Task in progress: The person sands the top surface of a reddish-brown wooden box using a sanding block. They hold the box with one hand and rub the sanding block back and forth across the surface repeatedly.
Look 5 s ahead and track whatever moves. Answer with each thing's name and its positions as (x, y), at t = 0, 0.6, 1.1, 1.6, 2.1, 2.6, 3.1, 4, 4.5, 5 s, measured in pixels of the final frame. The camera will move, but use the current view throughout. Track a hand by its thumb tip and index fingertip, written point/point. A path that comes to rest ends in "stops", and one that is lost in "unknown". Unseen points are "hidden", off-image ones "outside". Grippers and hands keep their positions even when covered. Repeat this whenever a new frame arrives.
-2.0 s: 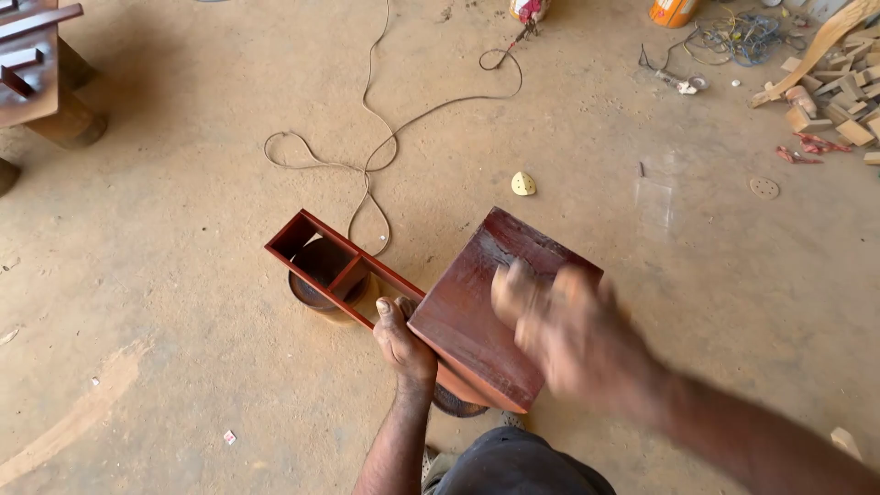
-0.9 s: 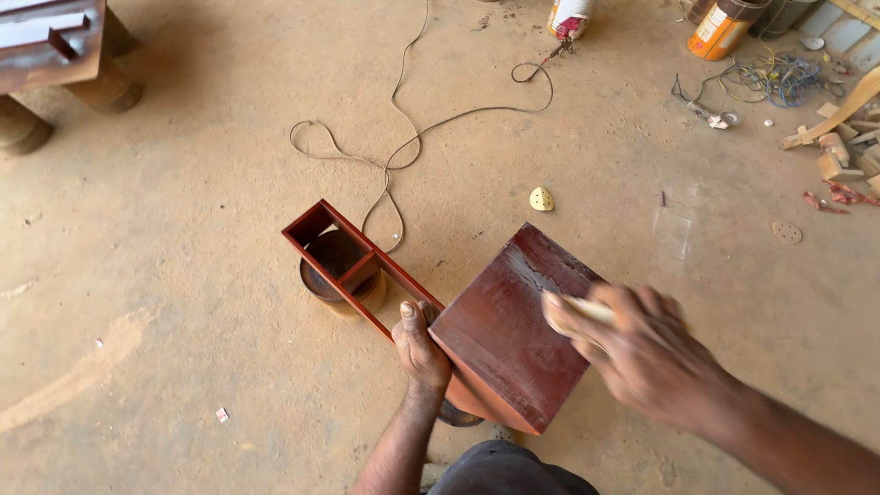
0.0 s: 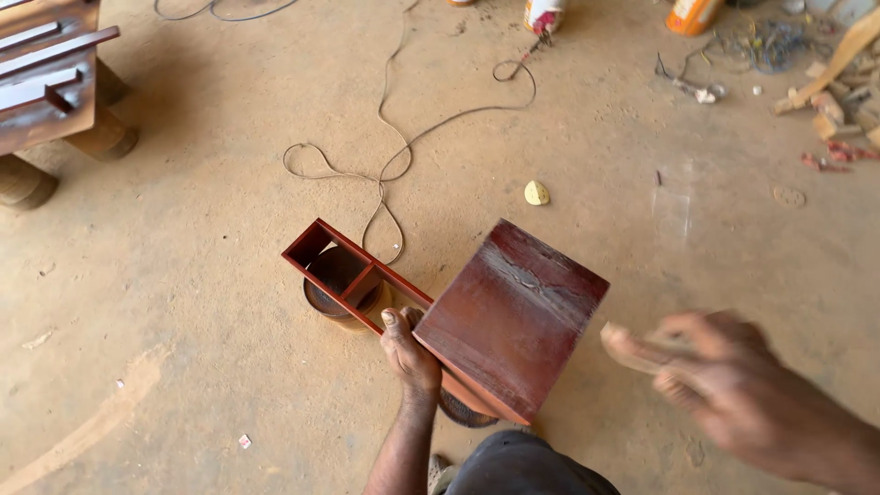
folded tan sandpaper disc: (649, 356) (721, 372) (678, 433) (538, 275) (522, 289) (552, 285) (551, 310) (479, 223) (505, 223) (541, 248)
left hand: (383, 315)/(411, 342) (589, 435)/(588, 376) (663, 457)/(663, 426) (507, 294)/(539, 262) (539, 335)/(555, 301) (571, 318)/(594, 284) (485, 275)/(500, 253) (488, 284)/(495, 258) (504, 289)/(514, 266) (517, 283)/(516, 262)
right hand: (656, 378)/(624, 328) (711, 388)/(711, 336) (661, 451)/(666, 411) (597, 397)/(598, 375) (492, 430)/(493, 398) (496, 419)/(500, 405) (499, 409)/(505, 399) (492, 389)/(494, 375) (508, 377)/(505, 355) (509, 370)/(510, 354)

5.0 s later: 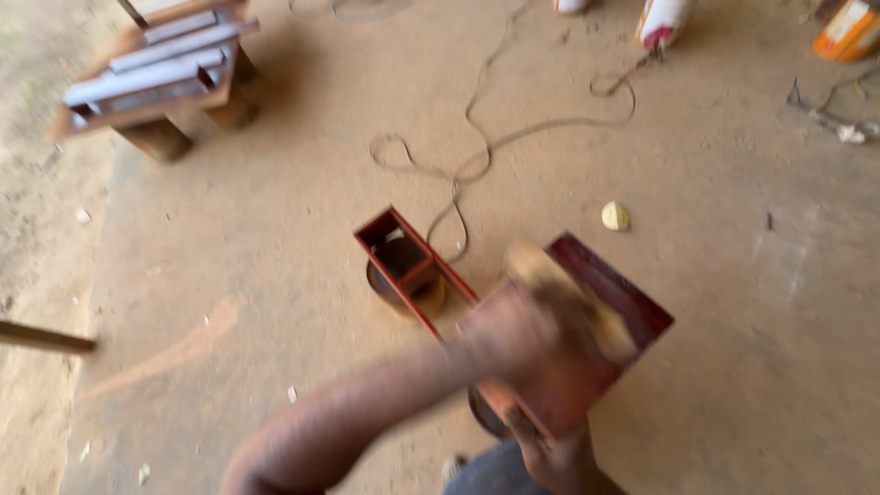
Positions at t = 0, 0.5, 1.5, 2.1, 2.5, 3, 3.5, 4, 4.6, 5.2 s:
folded tan sandpaper disc: (571, 300) (589, 331) (578, 347) (580, 333) (541, 264) (562, 250) (576, 318) (536, 271) outside (709, 439)
left hand: (540, 329)/(544, 307) (529, 317)/(534, 290) (560, 372)/(572, 338) (547, 351)/(554, 318) (546, 315)/(551, 280) (564, 318)/(579, 294) (561, 356)/(592, 336) (554, 336)/(575, 304) outside/(657, 473) (539, 422)/(556, 414)
right hand: (510, 410)/(516, 394) (511, 412)/(513, 388) (519, 447)/(527, 431) (510, 440)/(513, 428) (510, 440)/(519, 422) (508, 440)/(516, 428) (510, 444)/(514, 427) (512, 433)/(516, 422) outside/(739, 491) (691, 467)/(742, 385)

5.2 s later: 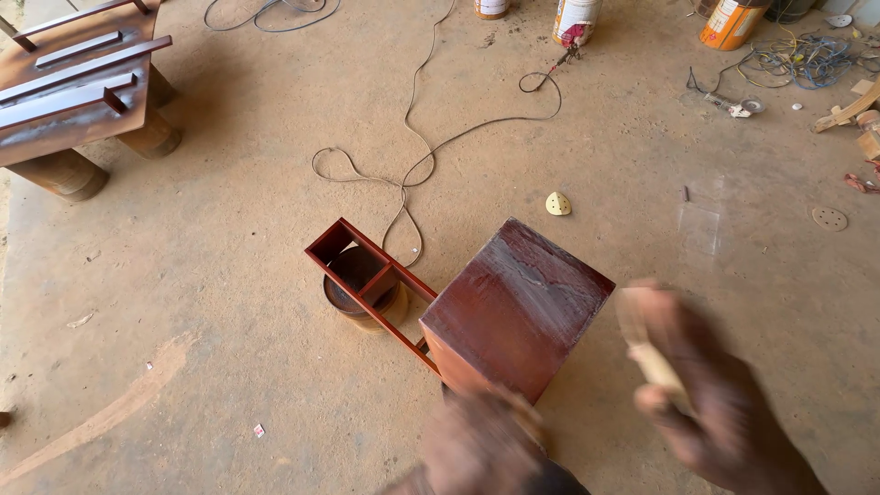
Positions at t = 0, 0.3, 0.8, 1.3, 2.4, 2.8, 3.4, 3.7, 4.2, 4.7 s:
folded tan sandpaper disc: (656, 366) (498, 331) (490, 329) (483, 327) (539, 308) (529, 296) (692, 379) (661, 397) (582, 411) (476, 276)
left hand: (510, 387)/(524, 378) (401, 297)/(431, 316) (395, 302)/(428, 315) (396, 305)/(419, 326) (396, 305)/(414, 329) (393, 308)/(412, 331) (564, 363)/(556, 289) (645, 487)/(674, 428) (554, 406)/(572, 380) (484, 319)/(503, 294)
right hand: (645, 395)/(675, 312) (516, 367)/(488, 315) (442, 328)/(417, 286) (504, 358)/(473, 319) (526, 323)/(511, 278) (537, 327)/(516, 283) (702, 381)/(700, 338) (657, 424)/(657, 380) (582, 417)/(616, 393) (475, 436)/(467, 382)

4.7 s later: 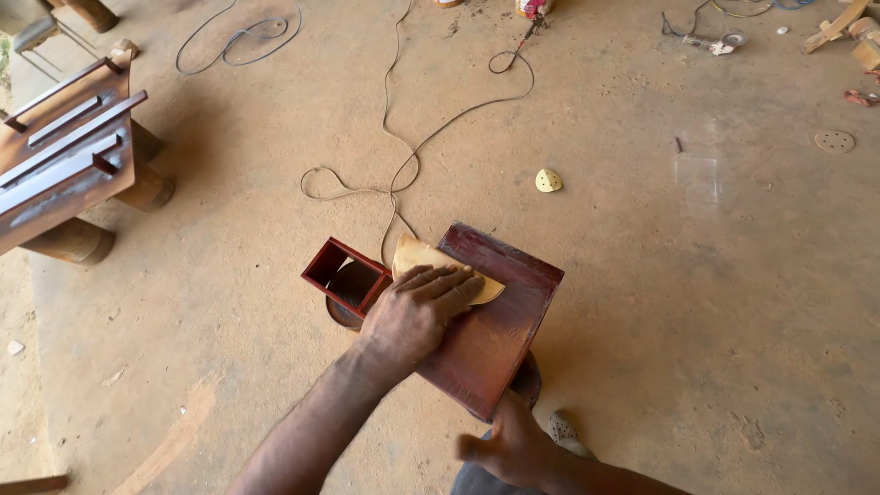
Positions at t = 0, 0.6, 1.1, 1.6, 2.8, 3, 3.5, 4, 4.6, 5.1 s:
folded tan sandpaper disc: (443, 271) (496, 292) (501, 311) (471, 323) (411, 337) (454, 375) (450, 383) (385, 350) (616, 389) (527, 315)
left hand: (458, 315)/(474, 285) (479, 319)/(490, 294) (482, 324)/(499, 297) (450, 363)/(451, 323) (401, 390)/(424, 362) (381, 369)/(401, 340) (381, 362)/(402, 331) (339, 368)/(300, 350) (576, 424)/(580, 414) (445, 291)/(429, 265)
right hand: (464, 443)/(453, 384) (453, 410)/(469, 365) (448, 396)/(454, 372) (449, 415)/(449, 379) (467, 411)/(486, 408) (455, 398)/(458, 385) (482, 388)/(467, 363) (511, 419)/(513, 404) (636, 436)/(660, 315) (535, 350)/(512, 295)

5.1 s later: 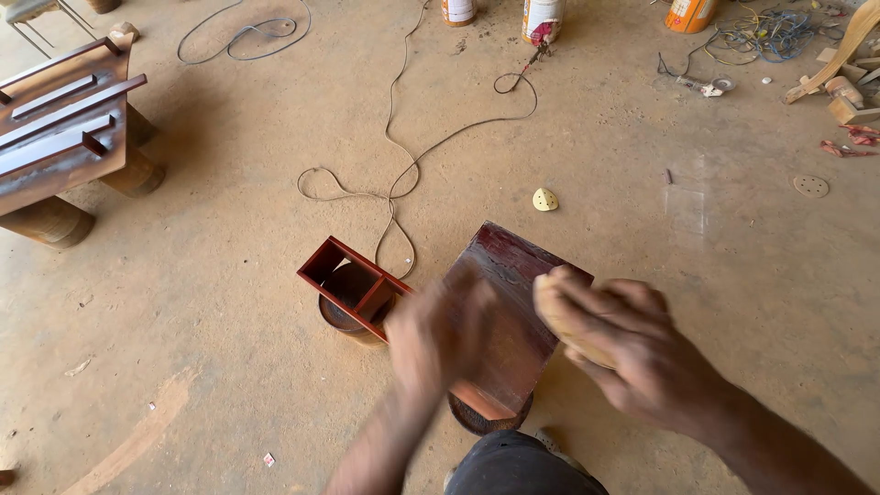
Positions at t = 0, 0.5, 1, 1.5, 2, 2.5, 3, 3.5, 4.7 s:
folded tan sandpaper disc: (571, 319) (522, 290) (498, 266) (510, 268) (526, 286) (537, 297) (522, 287) (502, 266) (536, 278)
left hand: (493, 291)/(475, 265) (463, 262)/(452, 260) (457, 260)/(448, 261) (457, 266)/(447, 264) stops
right hand: (575, 354)/(559, 298) (527, 321)/(497, 277) (515, 296)/(488, 265) (526, 304)/(491, 274) (528, 311)/(495, 280) (535, 325)/(500, 289) (524, 318)/(491, 286) (517, 298)/(484, 274) (532, 304)/(499, 273)

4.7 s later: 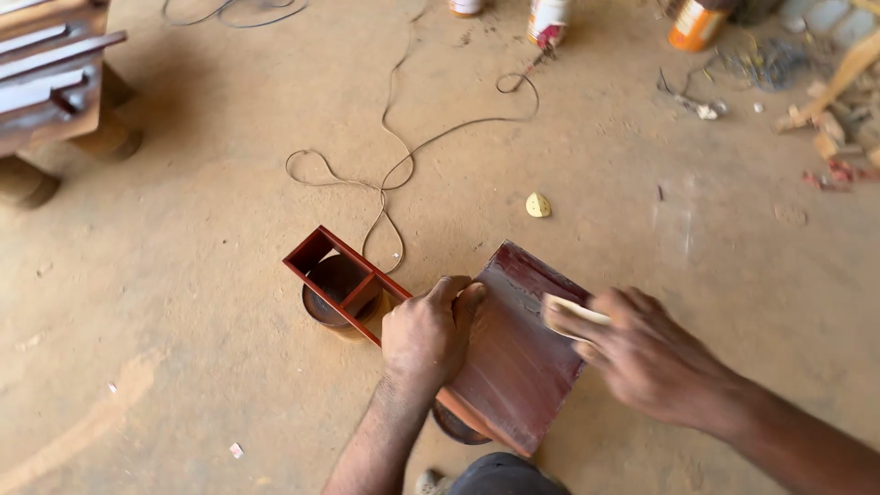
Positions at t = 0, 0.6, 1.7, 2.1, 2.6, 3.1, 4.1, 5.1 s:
folded tan sandpaper disc: (576, 313) (737, 371) (606, 403) (476, 308) (474, 303) (443, 274) (531, 322) (462, 301)
left hand: (477, 291)/(466, 289) (549, 362)/(531, 274) (571, 429)/(587, 403) (474, 341)/(507, 319) (493, 335)/(522, 317) (461, 344)/(493, 309) (516, 356)/(540, 337) (441, 315)/(459, 295)
right hand: (570, 344)/(531, 302) (720, 396)/(716, 333) (609, 441)/(631, 419) (488, 452)/(472, 424) (479, 449)/(485, 457) (477, 440)/(480, 439) (478, 441)/(484, 419) (477, 442)/(478, 398)

